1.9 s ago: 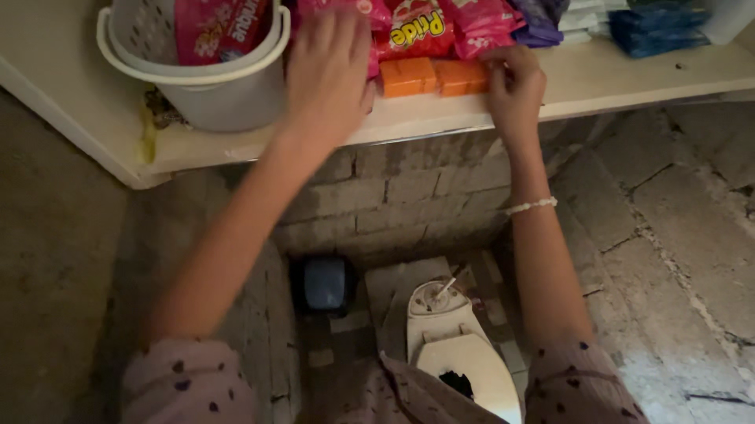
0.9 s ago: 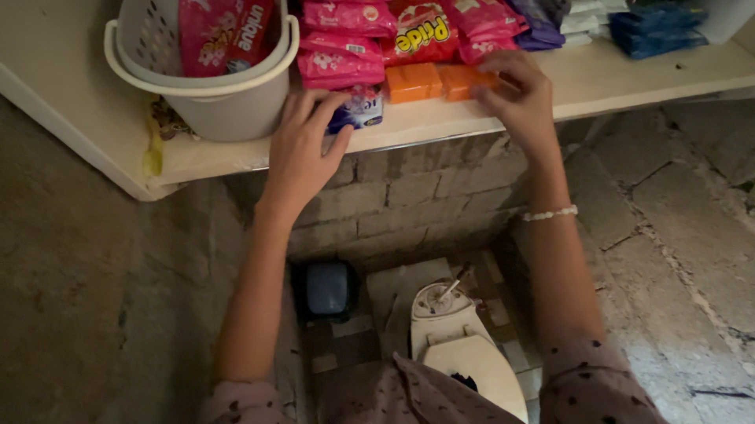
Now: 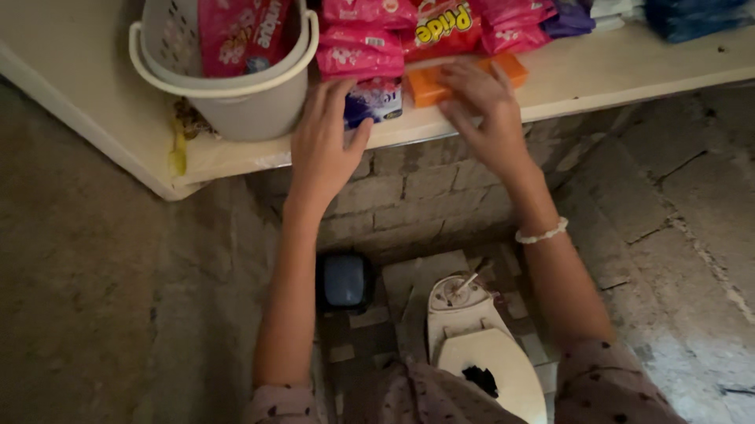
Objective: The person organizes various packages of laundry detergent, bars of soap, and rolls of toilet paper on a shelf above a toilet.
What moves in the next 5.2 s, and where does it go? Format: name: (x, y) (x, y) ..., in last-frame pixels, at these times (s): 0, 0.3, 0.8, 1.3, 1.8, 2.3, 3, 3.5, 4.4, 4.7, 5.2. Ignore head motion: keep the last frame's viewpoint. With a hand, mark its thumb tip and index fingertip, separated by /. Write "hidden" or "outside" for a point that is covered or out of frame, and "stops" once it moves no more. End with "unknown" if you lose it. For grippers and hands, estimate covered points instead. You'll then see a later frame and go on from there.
orange soap bar: (429, 86) (429, 86) (429, 86) (429, 86) (452, 77) (450, 80) (445, 80) (450, 71) (463, 62) (467, 61) (519, 48)
orange soap bar: (498, 72) (500, 74) (487, 82) (500, 74) (497, 78) (511, 80) (449, 57) (453, 52) stops
blue and white soap packet: (372, 102) (362, 109) (363, 110) (396, 111) (396, 111) (396, 111) (389, 103) (392, 89) (386, 91) (394, 91) (394, 91)
left hand: (370, 120)/(349, 78) (371, 119)/(349, 76) (368, 116)/(348, 78) (403, 114)/(401, 82) (446, 97)/(447, 31) (431, 114)/(429, 72) (368, 122)/(357, 87) (385, 109)/(359, 68) (381, 117)/(354, 86) (387, 109)/(367, 81) (393, 110)/(368, 90)
right hand: (443, 105)/(443, 78) (447, 110)/(459, 61) (469, 112)/(474, 69) (519, 88)/(531, 58) (506, 94)/(525, 65) (514, 94)/(532, 67) (465, 71)/(471, 43) (450, 82)/(466, 40) (453, 81)/(461, 37) (452, 86)/(457, 43) (448, 93)/(452, 35)

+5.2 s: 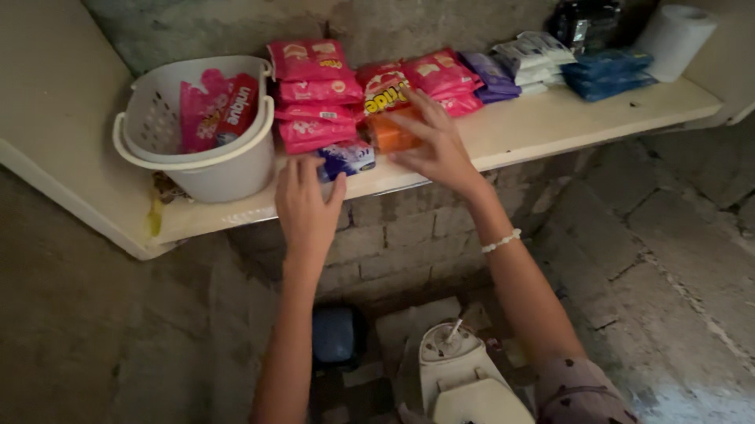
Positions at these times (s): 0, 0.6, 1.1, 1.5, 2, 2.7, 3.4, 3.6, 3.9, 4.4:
red Pride detergent packets: (385, 91) (385, 91) (385, 91) (385, 91) (386, 91) (375, 92) (376, 74) (376, 82) (371, 87) (378, 50)
left hand: (342, 176)/(319, 162) (341, 171)/(316, 145) (401, 109)/(404, 98) (405, 147)/(402, 117) (411, 155)/(407, 119) (407, 155)/(401, 122) (407, 160)/(401, 123) (408, 165)/(402, 125) (408, 165)/(401, 125) (405, 156)/(394, 114)
right hand: (392, 158)/(387, 114) (415, 129)/(432, 81) (446, 120)/(443, 100) (437, 114)/(432, 106) (415, 112)/(392, 83) (399, 112)/(376, 77) (403, 81)/(381, 48) (393, 106)/(362, 56) (380, 113)/(358, 64) (392, 74)/(380, 25)

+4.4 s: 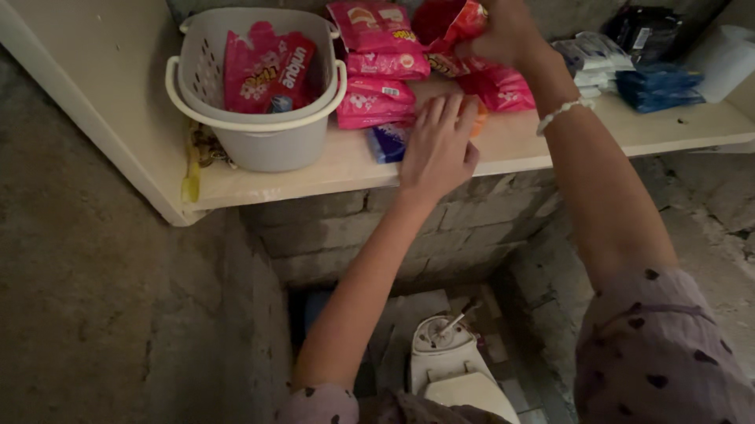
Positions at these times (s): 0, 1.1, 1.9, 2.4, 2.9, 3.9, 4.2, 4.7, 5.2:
red Pride detergent packets: (451, 26) (511, 12) (475, 22) (471, 31) (480, 21) (532, 16) stops
pink Pride detergent packets: (500, 86) (500, 86) (500, 86) (500, 86) (500, 86) (602, 36) (609, 37) (678, 30) (620, 16)
left hand: (471, 143)/(471, 96) outside (440, 53)/outside (442, 31)/outside (466, 39)/(483, 22) (494, 99)/(481, 93) (499, 94)/(482, 83) (523, 121)/(537, 49) (510, 30)/outside
right hand: (458, 54)/outside outside (459, 66)/(481, 35) (469, 53)/(486, 29) (529, 107)/(536, 34) (530, 79)/(548, 42) (565, 62)/(567, 55) (570, 53)/(568, 44) (567, 37)/(556, 29)

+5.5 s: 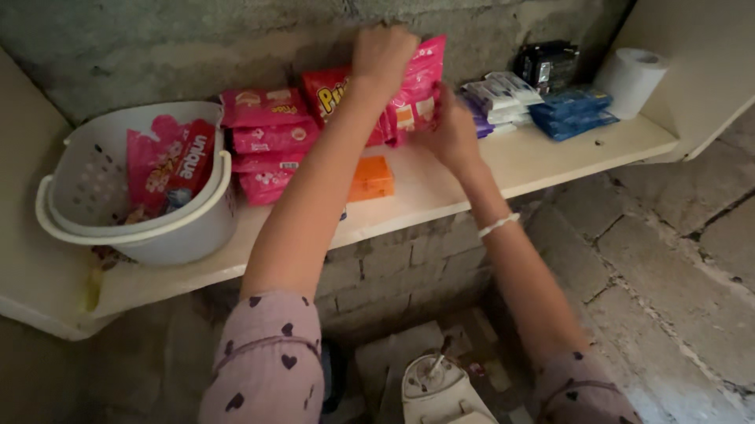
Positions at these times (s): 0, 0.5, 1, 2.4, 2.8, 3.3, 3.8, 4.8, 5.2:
red Pride detergent packets: (335, 100) (335, 100) (335, 100) (335, 100) (335, 100) (335, 100) (335, 100) (350, 122) (346, 107)
pink Pride detergent packets: (415, 90) (417, 99) (416, 104) (437, 94) (437, 101) (468, 73) (438, 79) (406, 88) (408, 91)
left hand: (400, 55)/(403, 53) (403, 75)/(405, 63) (399, 109)/(396, 66) (388, 77)/(375, 59) (384, 86)/(372, 69) (414, 89)/(401, 73) (439, 57)/(420, 39) (363, 145)/(360, 122) (335, 84)/(335, 78)
right hand: (412, 135)/(436, 83) (412, 134)/(440, 106) (412, 140)/(421, 121) (437, 113)/(451, 111) (451, 134)/(448, 117) (431, 123)/(434, 93) (454, 90)/(440, 71) (420, 107)/(407, 74) (424, 102)/(414, 71)

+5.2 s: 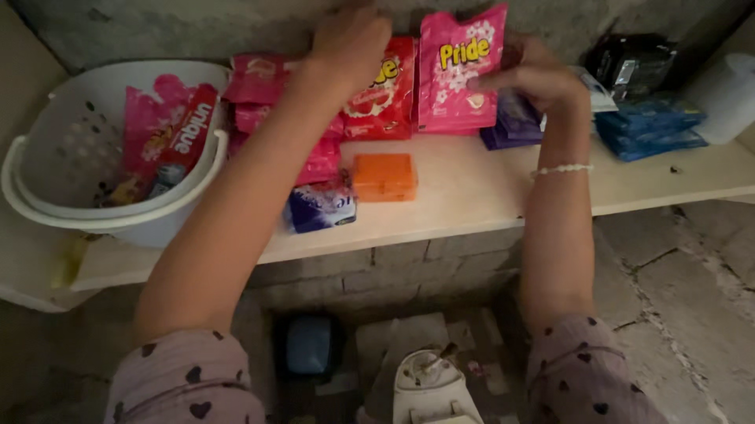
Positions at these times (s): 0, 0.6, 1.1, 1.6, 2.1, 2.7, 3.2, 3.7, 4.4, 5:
orange soap bar: (385, 192) (385, 192) (385, 192) (385, 192) (385, 192) (387, 196) (389, 209) (390, 207) (454, 194) (444, 181)
orange soap bar: (383, 171) (383, 171) (383, 171) (383, 171) (383, 171) (384, 180) (387, 189) (390, 190) (456, 176) (445, 165)
blue and white soap packet: (322, 206) (322, 206) (322, 206) (322, 206) (322, 206) (322, 206) (322, 206) (336, 228) (388, 200) (409, 201)
red Pride detergent packets: (381, 91) (381, 97) (393, 110) (360, 82) (379, 102) stops
pink Pride detergent packets: (460, 72) (460, 85) (462, 94) (468, 85) (458, 113) stops
left hand: (374, 51)/(375, 42) (383, 63)/(369, 60) (381, 117)/(405, 30) (418, 130)/(428, 18) (355, 113)/(347, 69) (291, 117)/(293, 91) (291, 158)/(284, 124) (335, 257)/(327, 233) (379, 216)/(371, 197) (433, 198)/(409, 153)
right hand: (477, 90)/(472, 47) (476, 107)/(467, 59) (470, 91)/(482, 36) (475, 58)/(488, 31) (561, 13)/(584, 7) (365, 206)/(370, 179) (399, 223)/(434, 167) (382, 223)/(398, 175) (466, 198)/(486, 164) (447, 205)/(472, 158)

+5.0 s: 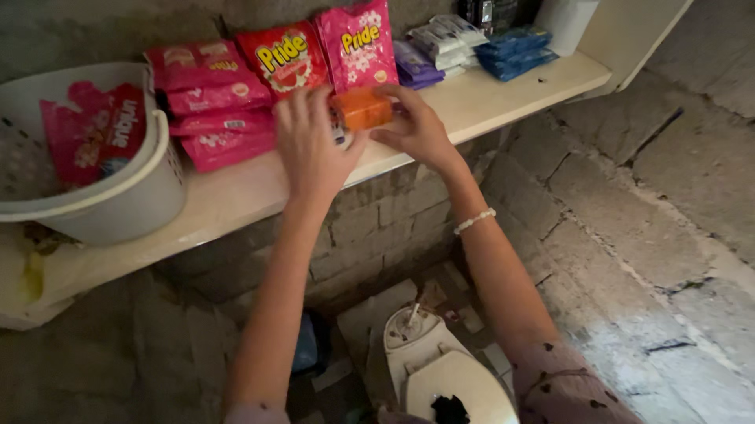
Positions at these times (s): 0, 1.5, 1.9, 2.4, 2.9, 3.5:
blue and white soap packet: (336, 130) (292, 139) (290, 141) (305, 114) stops
left hand: (358, 127)/(324, 88) (355, 128)/(348, 90) (357, 130)/(349, 93) (377, 69)/(373, 40) (359, 45)/outside (344, 30)/(349, 3)
right hand: (373, 135)/(380, 88) (433, 60)/(433, 37) (441, 77)/(434, 43) (409, 92)/(405, 61) (412, 90)/(404, 59) (418, 79)/(412, 55)

